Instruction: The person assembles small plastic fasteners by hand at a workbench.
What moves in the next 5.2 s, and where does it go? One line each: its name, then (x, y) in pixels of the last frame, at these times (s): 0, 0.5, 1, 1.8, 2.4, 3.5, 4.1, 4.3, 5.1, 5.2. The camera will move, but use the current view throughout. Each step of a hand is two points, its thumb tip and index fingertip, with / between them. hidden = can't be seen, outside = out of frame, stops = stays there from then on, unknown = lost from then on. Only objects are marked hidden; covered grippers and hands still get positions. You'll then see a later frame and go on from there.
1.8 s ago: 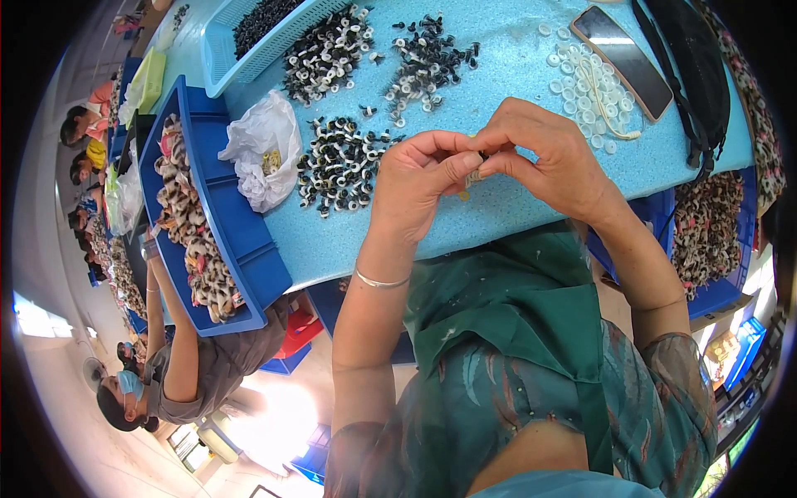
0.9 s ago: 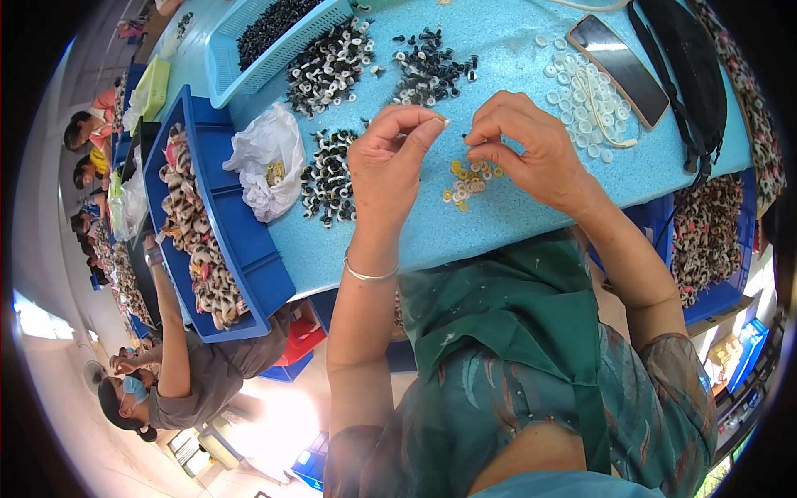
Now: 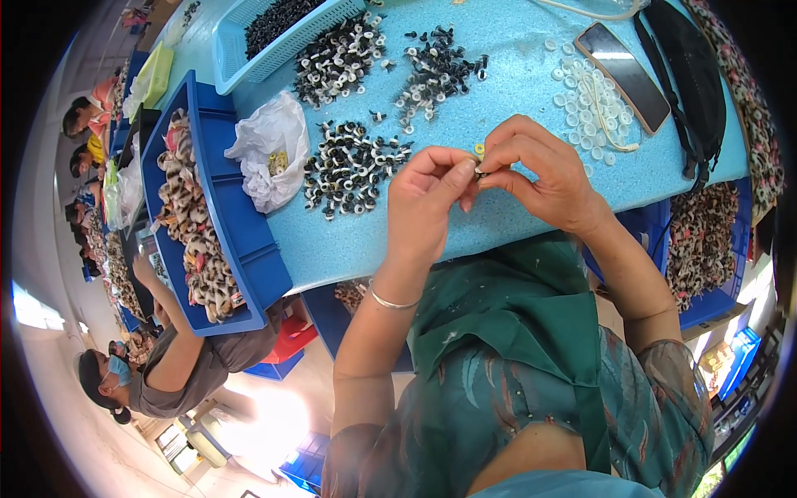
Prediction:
black plastic pin: (479, 173) (421, 149) hidden hidden hidden hidden hidden hidden hidden hidden
white plastic cap: (477, 169) (421, 149) hidden hidden hidden hidden hidden hidden hidden hidden
black plastic pin: hidden hidden (484, 100) (490, 157) (486, 154) (479, 163) (480, 187) (481, 181) hidden hidden
yellow ring washer: hidden hidden hidden (482, 154) (485, 154) (478, 163) (480, 187) (481, 181) hidden hidden
white plastic cap: hidden hidden hidden hidden hidden (473, 156) (478, 183) (480, 177) hidden hidden
left hand: (467, 160)/(471, 163) (423, 157)/(418, 151) (472, 149)/(473, 140) (478, 158)/(471, 153) (480, 157)/(478, 152) (455, 148)/(457, 151) (467, 172)/(476, 186) (465, 166)/(479, 180) (432, 172)/(436, 161) (419, 167)/(422, 158)
right hand: (486, 184)/(490, 167) (475, 117)/(476, 99) (482, 109)/(484, 94) (497, 167)/(493, 148) (496, 161)/(492, 146) (487, 167)/(492, 156) (489, 191)/(488, 179) (489, 186)/(487, 174) (486, 87)/(487, 77) (495, 99)/(493, 87)

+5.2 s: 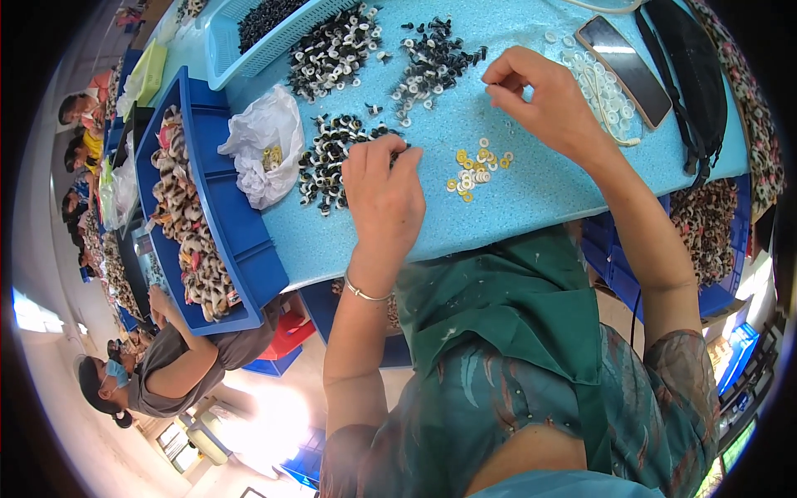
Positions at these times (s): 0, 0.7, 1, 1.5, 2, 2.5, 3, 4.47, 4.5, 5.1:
black plastic pin: (488, 86) (508, 154) (499, 167) (493, 160) (488, 155) (466, 159) (463, 166) hidden hidden hidden
yellow ring washer: hidden (487, 148) (491, 165) (492, 164) (486, 155) (464, 159) (463, 166) hidden hidden hidden
left hand: (417, 160)/(420, 151) (484, 150)/(477, 145) (483, 163)/(484, 153) (475, 155)/(472, 149) (406, 119)/(402, 111) (457, 153)/(451, 145) (458, 168)/(453, 160) (471, 176)/(467, 171) (472, 177)/(467, 171) (472, 160)/(470, 158)
right hand: (495, 91)/(493, 79) (510, 165)/(509, 146) (501, 181)/(499, 158) (499, 174)/(510, 160) (492, 162)/(497, 148) (470, 166)/(479, 157) (469, 170)/(478, 158) (488, 183)/(492, 169) (488, 181)/(491, 166) (486, 177)/(497, 161)

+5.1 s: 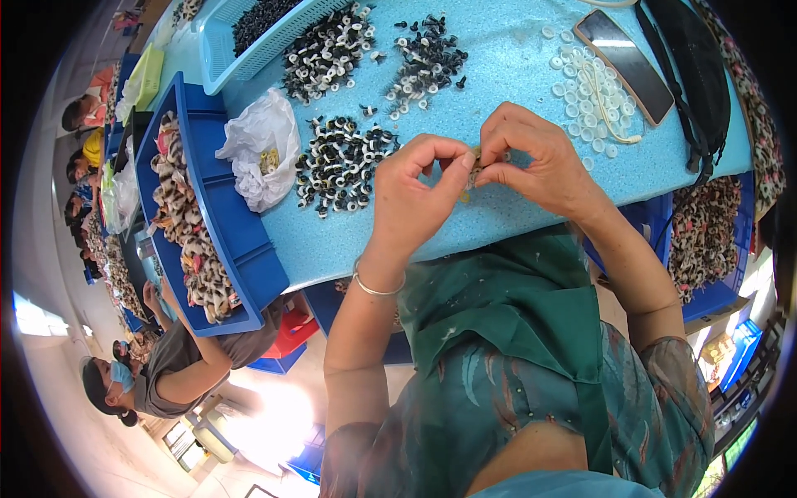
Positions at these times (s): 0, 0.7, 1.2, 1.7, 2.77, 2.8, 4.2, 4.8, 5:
black plastic pin: (478, 163) (481, 164) (488, 167) (490, 179) hidden hidden hidden hidden hidden
yellow ring washer: (476, 161) (480, 164) (486, 167) (490, 177) hidden hidden hidden hidden hidden
white plastic cap: hidden hidden (481, 157) (489, 173) hidden hidden hidden hidden hidden
black plastic pin: hidden hidden hidden (459, 83) (460, 81) (461, 80) (464, 168) (464, 163) (464, 160)
left hand: (466, 160)/(465, 158) (428, 109)/(423, 103) (460, 145)/(467, 148) (472, 159)/(479, 169) (419, 149)/(412, 144) (425, 147)/(420, 140) (448, 165)/(445, 158) (454, 162)/(447, 158) (458, 162)/(453, 157)
right hand: (481, 177)/(491, 161) (486, 163)/(497, 152) (491, 183)/(506, 172) (497, 195)/(510, 184) (460, 90)/(464, 71) (459, 89)/(463, 72) (474, 177)/(467, 160) (473, 167)/(465, 152) (473, 164)/(471, 152)

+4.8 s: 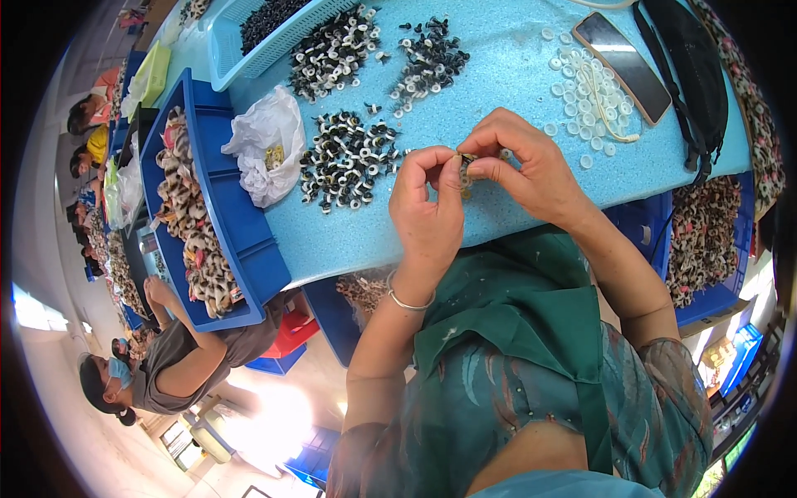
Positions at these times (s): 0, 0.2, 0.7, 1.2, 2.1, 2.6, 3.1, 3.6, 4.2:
black plastic pin: hidden hidden hidden hidden hidden (438, 89) (466, 147) (459, 175) (471, 170)
yellow ring washer: hidden hidden hidden hidden hidden hidden (446, 156) (455, 175) (471, 170)
left hand: (457, 159)/(450, 155) (460, 159)/(456, 155) (394, 114)/(392, 108) (439, 156)/(434, 153) (421, 176)/(420, 168) (456, 162)/(458, 153) (438, 161)/(440, 151) (440, 175)/(445, 170) (452, 150)/(450, 152)
right hand: (475, 164)/(468, 150) (475, 162)/(473, 149) (482, 159)/(486, 152) (463, 173)/(467, 165) (461, 96)/(462, 87) (447, 90)/(445, 83) (472, 153)/(475, 144) (465, 188)/(456, 166) (473, 183)/(487, 165)

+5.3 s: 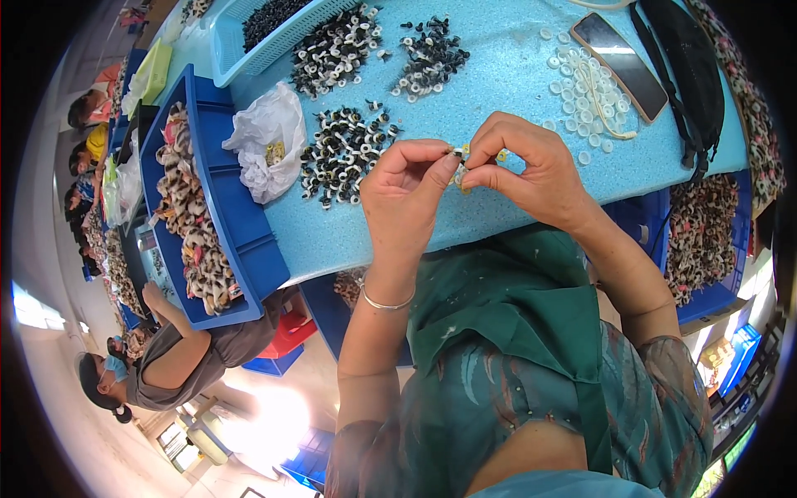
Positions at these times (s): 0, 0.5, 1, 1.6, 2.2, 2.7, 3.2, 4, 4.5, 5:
white plastic cap: (456, 151) (465, 169) (461, 161) hidden hidden hidden hidden hidden hidden hidden
black plastic pin: hidden hidden hidden (464, 74) (479, 158) (486, 149) (487, 148) (471, 149) (470, 177) hidden
yellow ring washer: hidden hidden hidden hidden (472, 152) (482, 145) (486, 151) (471, 149) (470, 177) hidden
white plastic cap: hidden hidden hidden hidden hidden hidden hidden (468, 144) (467, 174) hidden
left hand: (452, 160)/(444, 148) (458, 176)/(453, 168) (457, 166)/(455, 162) (460, 152)/(463, 141) (458, 156)/(457, 152) (474, 151)/(475, 148) (433, 103)/(431, 91) (462, 144)/(459, 141) (461, 177)/(460, 172) (422, 153)/(425, 141)
right hand: (467, 177)/(481, 166) (465, 186)/(476, 164) (466, 171)/(474, 156) (474, 73)/(479, 65) (483, 171)/(486, 155) (486, 161)/(496, 147) (489, 159)/(501, 150) (471, 159)/(484, 147) (472, 187)/(479, 171) (472, 92)/(468, 79)

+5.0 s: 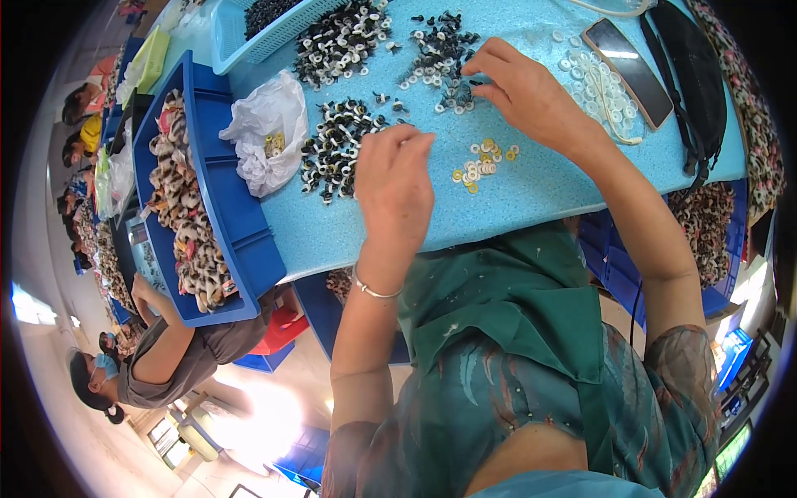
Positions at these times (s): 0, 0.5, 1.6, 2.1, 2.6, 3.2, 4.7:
black plastic pin: (474, 82) (499, 113) (512, 135) (478, 136) (458, 119) (456, 129) hidden
yellow ring washer: hidden hidden (509, 134) (478, 136) (458, 119) (456, 129) hidden
left hand: (426, 149)/(431, 137) (481, 145)/(480, 137) (499, 136)/(496, 134) (446, 104)/(444, 98) (448, 119)/(446, 113) (441, 129)/(442, 123) (477, 145)/(476, 140)
right hand: (479, 89)/(475, 76) (508, 120)/(508, 110) (514, 151)/(518, 137) (480, 147)/(490, 137) (464, 136)/(474, 123) (462, 143)/(471, 128) (475, 68)/(472, 61)

